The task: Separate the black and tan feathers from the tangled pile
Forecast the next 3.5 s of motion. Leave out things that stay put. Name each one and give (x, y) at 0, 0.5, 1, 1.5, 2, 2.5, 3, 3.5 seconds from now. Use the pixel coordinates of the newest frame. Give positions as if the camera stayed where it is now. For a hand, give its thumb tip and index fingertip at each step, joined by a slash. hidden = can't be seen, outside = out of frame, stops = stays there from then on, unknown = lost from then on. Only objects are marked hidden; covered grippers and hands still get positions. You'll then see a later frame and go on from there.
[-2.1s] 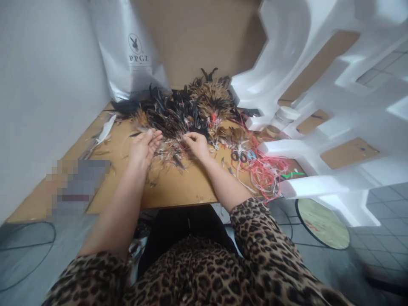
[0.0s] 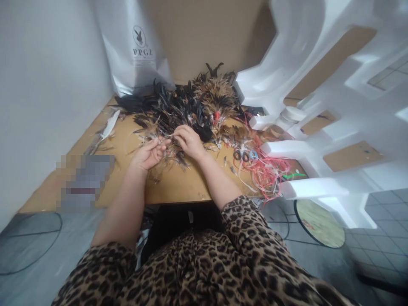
small bunch of tan feathers: (152, 133) (156, 130) (162, 130) (160, 131) (145, 126) (148, 127) (152, 131) (148, 128)
left hand: (159, 140)/(161, 139) (163, 140)/(164, 140) (167, 141)/(169, 141) (171, 144)/(171, 145) (156, 135)/(157, 137) (159, 136)/(160, 139) (163, 140)/(164, 140) (159, 136)/(160, 138)
right hand: (177, 136)/(172, 137) (178, 131)/(177, 130) (170, 136)/(172, 139) (168, 138)/(170, 139) (179, 140)/(177, 141) (178, 140)/(175, 141) (174, 136)/(175, 136) (176, 134)/(180, 142)

